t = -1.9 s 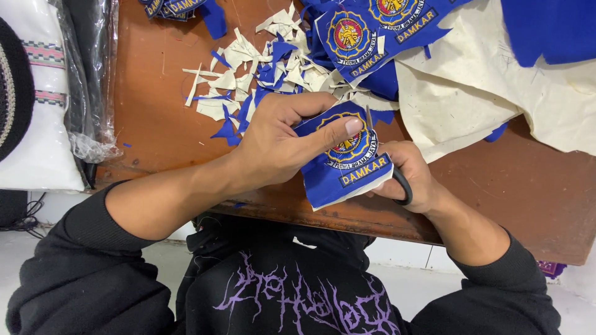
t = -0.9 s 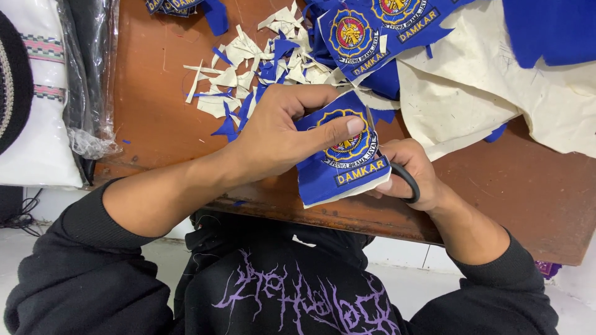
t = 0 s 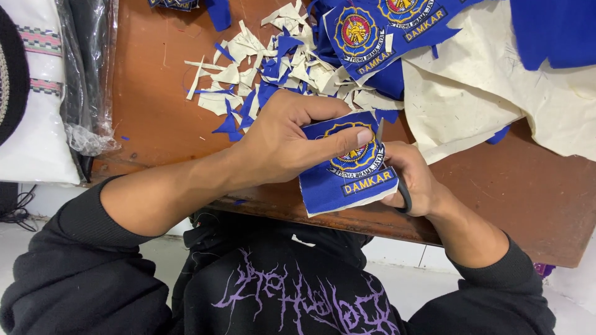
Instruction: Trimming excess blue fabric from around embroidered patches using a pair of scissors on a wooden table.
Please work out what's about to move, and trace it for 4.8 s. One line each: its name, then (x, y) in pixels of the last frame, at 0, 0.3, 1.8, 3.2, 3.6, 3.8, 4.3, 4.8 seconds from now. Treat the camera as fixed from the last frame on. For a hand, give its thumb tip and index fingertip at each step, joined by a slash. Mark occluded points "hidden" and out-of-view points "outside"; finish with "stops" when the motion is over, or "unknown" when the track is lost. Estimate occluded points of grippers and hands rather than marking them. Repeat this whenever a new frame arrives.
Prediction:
blue embroidered DAMKAR patch: (347, 162) (348, 162) (346, 160) (348, 124) (334, 129) (335, 135) (336, 141) (338, 142)
black-handled scissors: (388, 167) (387, 168) (388, 171) (392, 151) (371, 157) (371, 157) (378, 160) (376, 161)
left hand: (367, 137)/(324, 152) (367, 135)/(321, 149) (366, 132)/(334, 152) (350, 91)/(355, 88) (362, 116)/(347, 116) (360, 120)/(343, 126) (360, 126)/(335, 141) (358, 125)/(332, 145)
right hand: (380, 193)/(353, 166) (378, 194)/(354, 169) (368, 195)/(350, 166) (379, 172)/(362, 170) (357, 180)/(374, 180) (357, 178)/(355, 168) (383, 187)/(377, 182) (370, 185)/(344, 159)

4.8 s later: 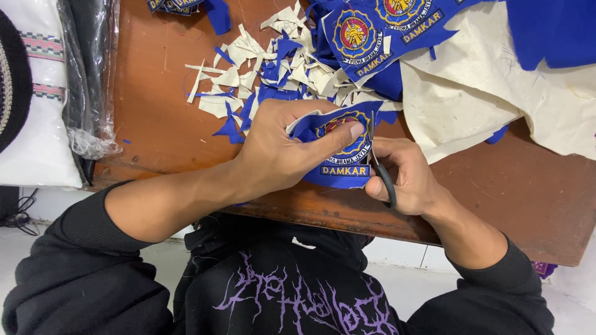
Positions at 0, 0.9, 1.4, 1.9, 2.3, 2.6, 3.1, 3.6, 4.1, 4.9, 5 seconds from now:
blue embroidered DAMKAR patch: (338, 144) (339, 144) (339, 143) (342, 149) (341, 152) (340, 152) (337, 148) (339, 147) (338, 155) (343, 163) (343, 163)
left hand: (357, 127)/(332, 147) (359, 127)/(325, 148) (359, 126)/(333, 148) (360, 133)/(346, 148) (360, 136)/(346, 150) (362, 134)/(351, 148) (360, 132)/(344, 140) (361, 129)/(358, 135) (350, 125)/(345, 136) (352, 132)/(355, 136) (354, 133)/(355, 135)
right hand: (370, 186)/(344, 161) (370, 186)/(346, 165) (370, 186)/(346, 165) (381, 195)/(338, 165) (376, 202)/(339, 165) (375, 201)/(342, 166) (375, 201)/(342, 164) (348, 180)/(341, 160) (353, 186)/(341, 157) (372, 202)/(349, 173) (369, 200)/(350, 174)

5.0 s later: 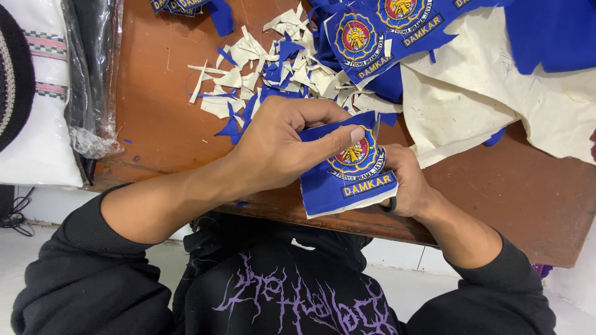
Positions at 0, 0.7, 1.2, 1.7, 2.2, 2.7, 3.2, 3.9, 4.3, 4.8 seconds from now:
blue embroidered DAMKAR patch: (346, 164) (348, 165) (350, 166) (350, 167) (350, 168) (351, 168) (350, 168) (351, 153) (345, 123) (380, 118)
black-handled scissors: (383, 166) (381, 166) (380, 163) (379, 163) (380, 162) (379, 161) (379, 160) (386, 159) (382, 150) (404, 148)
left hand: (357, 134)/(358, 136) (359, 134)/(359, 138) (359, 134)/(361, 137) (362, 132)/(358, 140) (361, 134)/(361, 141) (362, 134)/(359, 142) (362, 133)/(359, 141) (368, 140)/(357, 125) (356, 114)/(335, 73) (364, 131)/(366, 141)
right hand: (371, 201)/(351, 175) (355, 188)/(351, 173) (349, 190)/(351, 175) (351, 187)/(349, 173) (351, 187)/(346, 169) (350, 180)/(346, 167) (349, 180)/(347, 169) (353, 188)/(351, 158) (359, 163)/(352, 157) (370, 149)/(373, 146)

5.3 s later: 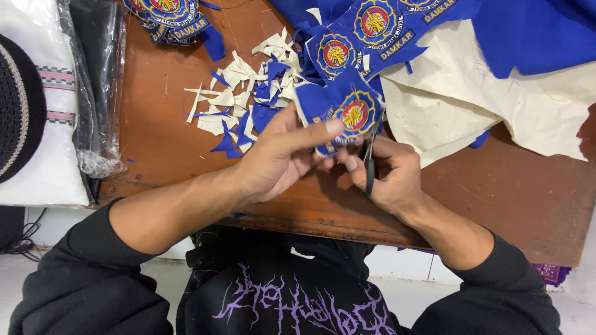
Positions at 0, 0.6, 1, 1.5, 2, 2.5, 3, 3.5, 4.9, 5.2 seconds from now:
blue embroidered DAMKAR patch: (339, 115) (317, 114) (296, 94) (308, 103) (315, 109) (321, 113) stops
black-handled scissors: (370, 154) (359, 159) (354, 165) (355, 164) (358, 163) (358, 166) (356, 164) stops
left hand: (341, 127)/(343, 110) (351, 147)/(345, 135) (331, 109)/(326, 107) (334, 112)/(326, 126) (342, 129)/(335, 139) (348, 139)/(340, 141) (348, 136)/(339, 148) (346, 139)/(341, 142) (346, 136)/(341, 148) (344, 137)/(343, 139)
right hand: (340, 158)/(344, 168) (333, 167)/(348, 180) (339, 188)/(347, 188) (342, 187)/(357, 191) (342, 182)/(356, 193) (360, 195)/(344, 192) (359, 197)/(341, 189) (350, 195)/(339, 188) (348, 201)/(339, 190) (346, 200)/(337, 189)

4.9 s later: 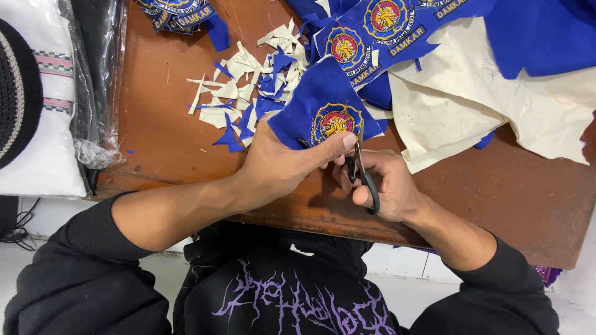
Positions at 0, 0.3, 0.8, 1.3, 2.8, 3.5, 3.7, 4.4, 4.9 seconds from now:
blue embroidered DAMKAR patch: (326, 111) (326, 110) (328, 123) (326, 140) (328, 146) (326, 143) (329, 147) stops
left hand: (354, 133)/(348, 145) (351, 134)/(350, 136) (319, 87)/(320, 49) (346, 131)/(320, 117) (347, 136)/(339, 132) (348, 135)/(335, 156) (348, 136)/(333, 141) (347, 134)/(324, 151) (346, 138)/(329, 146)
right hand: (353, 199)/(342, 187) (351, 198)/(341, 186) (364, 204)/(363, 193) (367, 200)/(369, 194) (354, 192)/(357, 185) (343, 187)/(356, 187) (350, 188)/(343, 185) (372, 204)/(350, 195) (373, 198)/(368, 198)

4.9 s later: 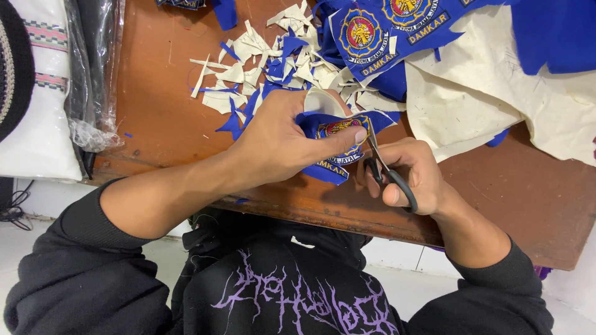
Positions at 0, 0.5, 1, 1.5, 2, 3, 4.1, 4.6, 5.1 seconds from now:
left hand: (362, 131)/(342, 139) (365, 132)/(349, 136) (366, 140)/(348, 142) (369, 139)/(341, 153) (367, 133)/(326, 150) (365, 132)/(332, 146) (367, 136)/(338, 152) (367, 136)/(343, 151) (366, 136)/(329, 153)
right hand: (388, 196)/(378, 194) (385, 196)/(370, 192) (380, 206)/(374, 190) (377, 205)/(357, 189) (369, 199)/(363, 182) (364, 196)/(362, 182) (371, 203)/(359, 187) (368, 201)/(356, 184) (367, 199)/(380, 186)

